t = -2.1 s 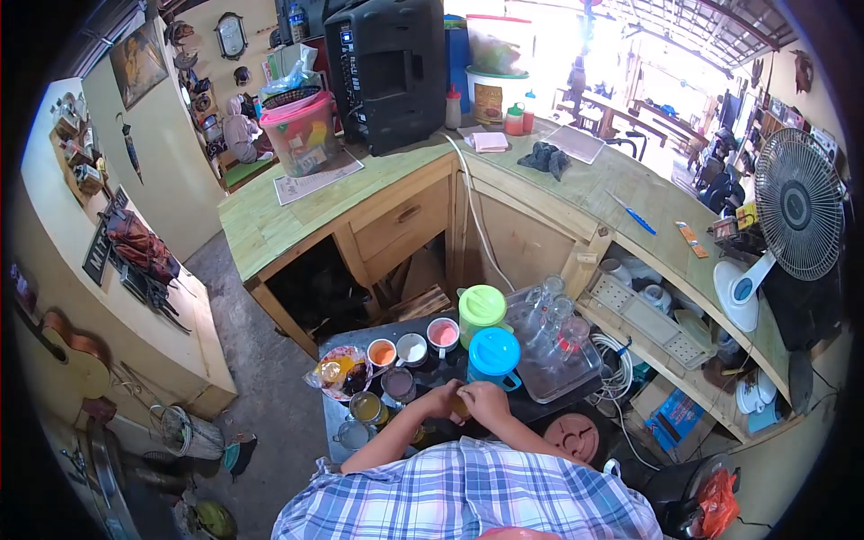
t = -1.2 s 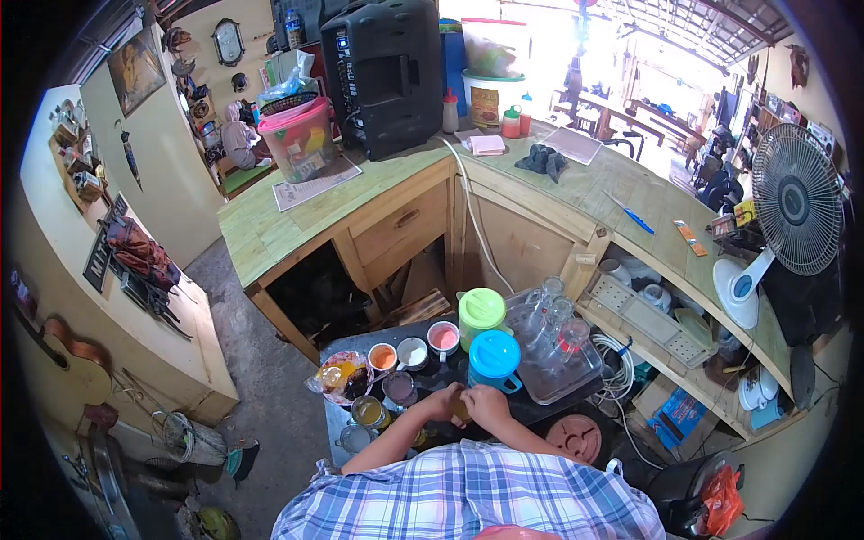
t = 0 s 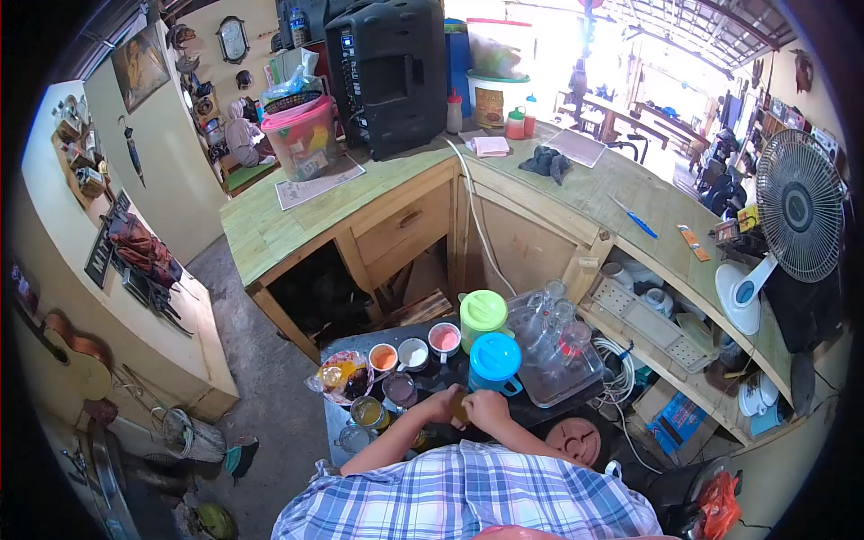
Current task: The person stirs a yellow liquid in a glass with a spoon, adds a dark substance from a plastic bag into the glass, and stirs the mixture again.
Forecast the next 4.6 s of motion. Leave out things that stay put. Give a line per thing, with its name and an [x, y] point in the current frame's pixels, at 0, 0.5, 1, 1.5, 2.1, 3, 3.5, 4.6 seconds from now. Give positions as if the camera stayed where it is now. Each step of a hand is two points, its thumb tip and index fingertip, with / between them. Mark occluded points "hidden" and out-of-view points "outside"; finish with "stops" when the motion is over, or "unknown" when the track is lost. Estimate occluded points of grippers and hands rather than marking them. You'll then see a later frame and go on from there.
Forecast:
small plastic bag of dark substance: [358, 383] [358, 383] [358, 383] [358, 383] [358, 383] [358, 383] [357, 384] [326, 369]
left hand: [462, 430]/[463, 390] [461, 429]/[464, 389] [463, 429]/[449, 370] [436, 416]/[425, 384] [371, 408]/[369, 389] [348, 393]/[337, 381] [358, 385]/[348, 379] [320, 367]/[317, 367]

